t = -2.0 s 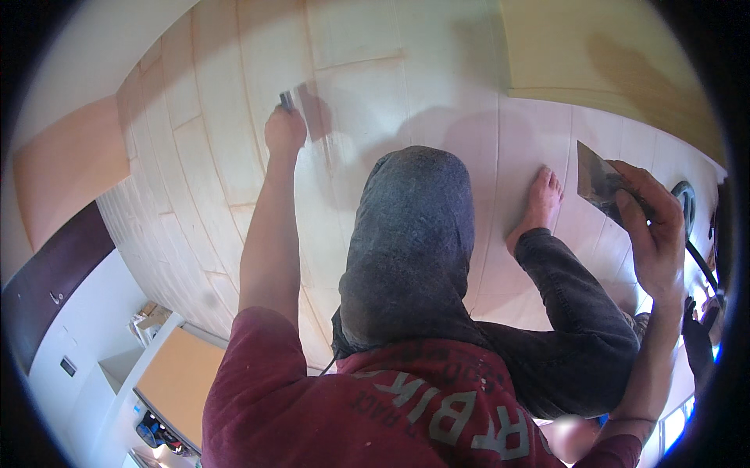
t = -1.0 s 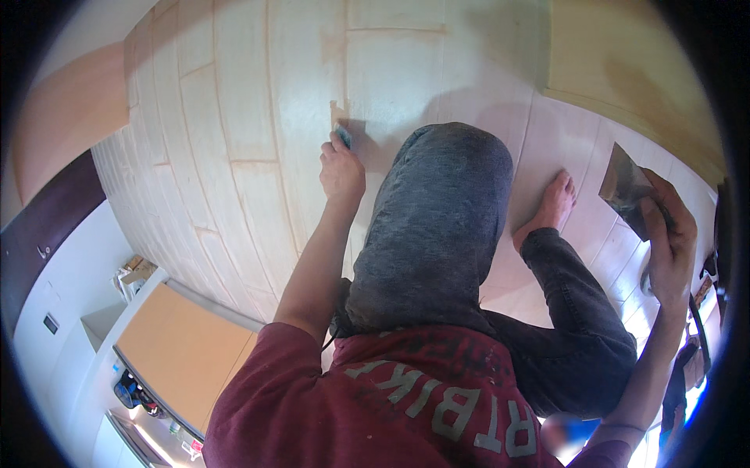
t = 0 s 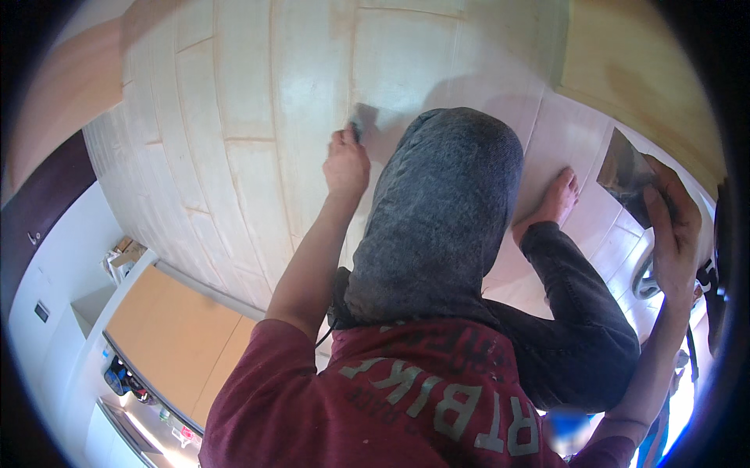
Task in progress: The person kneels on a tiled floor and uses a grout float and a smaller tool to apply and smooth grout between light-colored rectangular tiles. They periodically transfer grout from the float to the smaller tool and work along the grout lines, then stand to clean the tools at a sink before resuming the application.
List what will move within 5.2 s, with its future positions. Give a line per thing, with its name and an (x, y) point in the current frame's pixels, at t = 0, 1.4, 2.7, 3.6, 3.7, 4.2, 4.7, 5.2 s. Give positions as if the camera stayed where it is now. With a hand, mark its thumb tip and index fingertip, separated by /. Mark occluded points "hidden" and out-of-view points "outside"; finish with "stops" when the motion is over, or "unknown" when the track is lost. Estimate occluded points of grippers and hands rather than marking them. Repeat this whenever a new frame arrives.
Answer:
blue steel scraper blade: (355, 129) (354, 205) (302, 249) (277, 226) (301, 202) (326, 173) (327, 163) (346, 159)
silver steel scraper blade: (626, 175) (641, 179) (251, 244) (265, 175) (272, 154) (283, 160) (287, 166) (299, 170)
left hand: (358, 143)/(349, 123) (341, 208)/(350, 193) (288, 258)/(297, 237) (280, 232)/(282, 226) (306, 214)/(302, 206) (335, 188)/(323, 181) (337, 172)/(324, 164) (350, 175)/(335, 165)
right hand: (650, 192)/(644, 163) (665, 196)/(666, 163) (274, 254)/(253, 238) (240, 163)/(260, 149) (240, 140)/(261, 130) (254, 147)/(270, 124) (266, 152)/(278, 131) (282, 160)/(292, 138)

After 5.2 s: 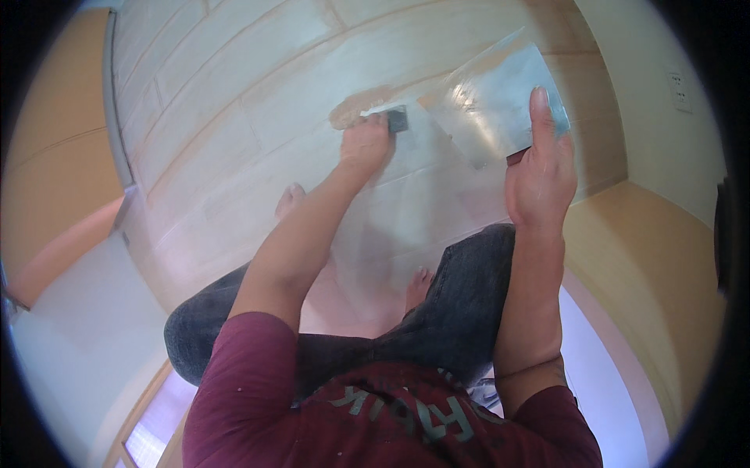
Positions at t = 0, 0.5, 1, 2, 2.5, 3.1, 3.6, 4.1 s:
blue steel scraper blade: (391, 119) (326, 131) (285, 137) (373, 123) (322, 149) (298, 132) (301, 119) (279, 99)
silver steel scraper blade: (498, 103) (465, 92) (446, 88) (503, 85) (491, 67) (480, 70) (479, 76) (482, 86)
left hand: (377, 132)/(377, 112) (319, 153)/(319, 129) (289, 147)/(286, 147) (367, 141)/(371, 115) (312, 168)/(317, 140) (301, 147)/(297, 144) (319, 135)/(313, 134) (299, 111)/(293, 114)
right hand: (538, 97)/(521, 89) (508, 71)/(479, 74) (489, 63)/(467, 63) (553, 68)/(523, 56) (545, 49)/(512, 39) (535, 46)/(502, 37) (527, 50)/(499, 45) (529, 56)/(504, 53)

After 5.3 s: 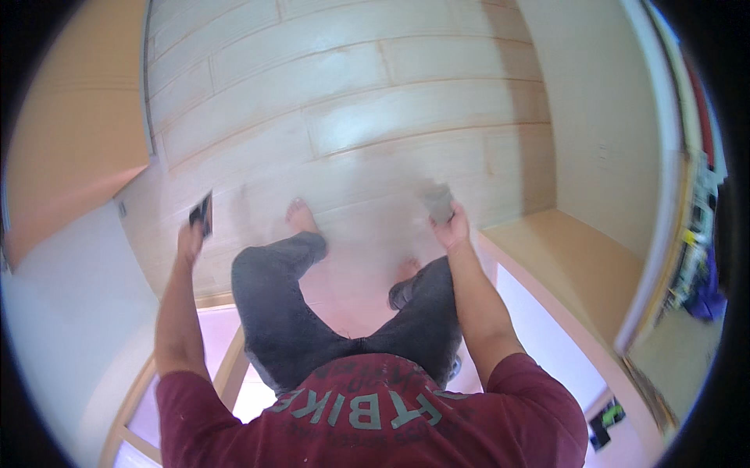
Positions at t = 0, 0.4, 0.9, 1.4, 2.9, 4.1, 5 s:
blue steel scraper blade: (203, 214) (245, 357) (79, 258) (48, 310) hidden hidden hidden
silver steel scraper blade: (438, 201) (522, 333) (513, 272) (483, 83) outside outside hidden
left hand: (199, 224)/(200, 229) (235, 353)/(245, 347) (75, 261)/(85, 248) (41, 319)/(46, 304) unknown
right hand: (454, 203)/(446, 196) (541, 334)/(534, 328) (534, 268)/(525, 260) (501, 79)/(488, 74) outside outside unknown

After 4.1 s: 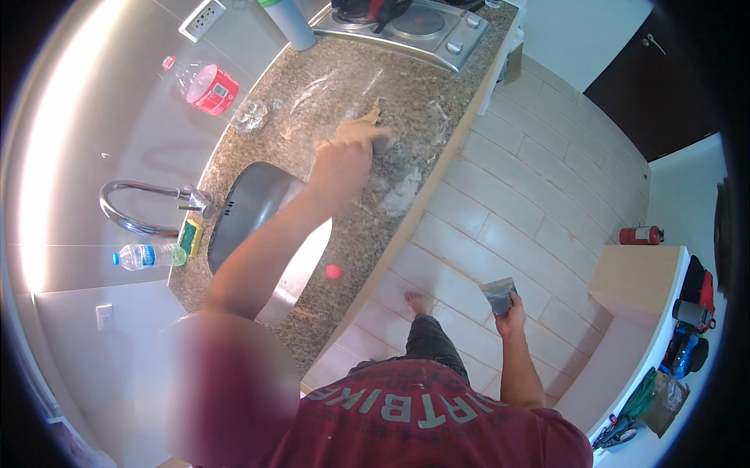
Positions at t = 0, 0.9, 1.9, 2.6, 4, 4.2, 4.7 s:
blue steel scraper blade: (373, 140) (354, 202) (358, 131) (353, 139) outside outside outside
silver steel scraper blade: (499, 295) (394, 207) (476, 230) (449, 227) outside outside outside
left hand: (357, 162)/(361, 146) (336, 229)/(336, 208) (346, 113)/(338, 118) (334, 155)/(337, 140) outside outside outside
right hand: (513, 293)/(508, 288) (406, 188)/(385, 183) (499, 222)/(486, 211) (483, 213)/(458, 207) outside outside outside

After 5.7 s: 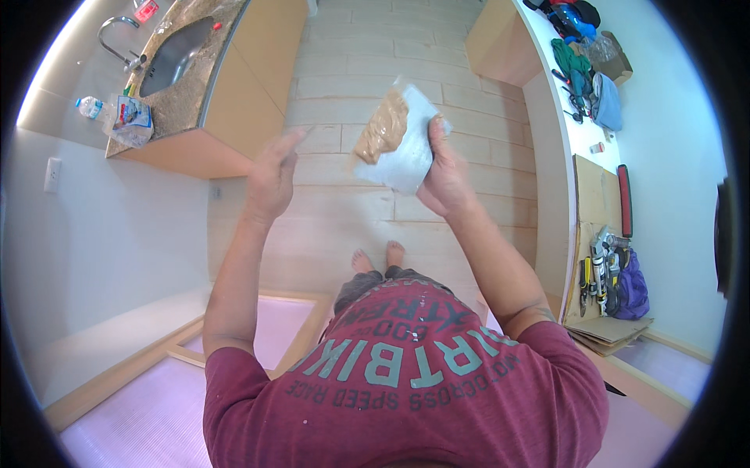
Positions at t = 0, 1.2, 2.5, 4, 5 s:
blue steel scraper blade: (293, 140) (378, 114) (398, 108) (404, 149) (554, 170)
silver steel scraper blade: (396, 138) (423, 139) (451, 151) (492, 149) (537, 239)
left hand: (294, 153)/(303, 137) (384, 127)/(392, 137) (401, 114)/(400, 113) (377, 143)/(390, 132) (560, 148)/(562, 159)
right hand: (439, 119)/(399, 117) (420, 157)/(426, 122) (465, 133)/(448, 143) (503, 147)/(492, 142) (546, 242)/(538, 235)

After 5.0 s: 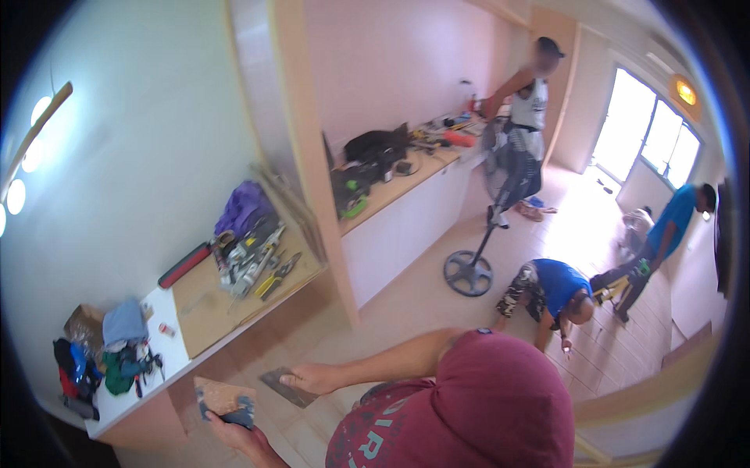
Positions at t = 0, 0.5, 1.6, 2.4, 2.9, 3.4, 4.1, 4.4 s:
blue steel scraper blade: (226, 404) (346, 386) (437, 268) (445, 221) (469, 224) (508, 232) (516, 242) (511, 243)
silver steel scraper blade: (287, 386) (348, 343) (513, 356) (485, 413) (492, 395) (489, 403) (347, 393) (342, 403)
left hand: (208, 414)/(212, 400) (322, 376)/(337, 368) (429, 250)/(434, 256) (437, 200)/(448, 209) (465, 202)/(474, 212) (509, 210)/(519, 223) (523, 224)/(527, 242) (518, 224)/(523, 242)
right hand: (283, 383)/(282, 382) (353, 342)/(348, 337) (521, 345)/(515, 357) (497, 409)/(487, 421) (504, 391)/(494, 402) (501, 403)/(489, 412) (352, 403)/(343, 403) (344, 413)/(337, 413)

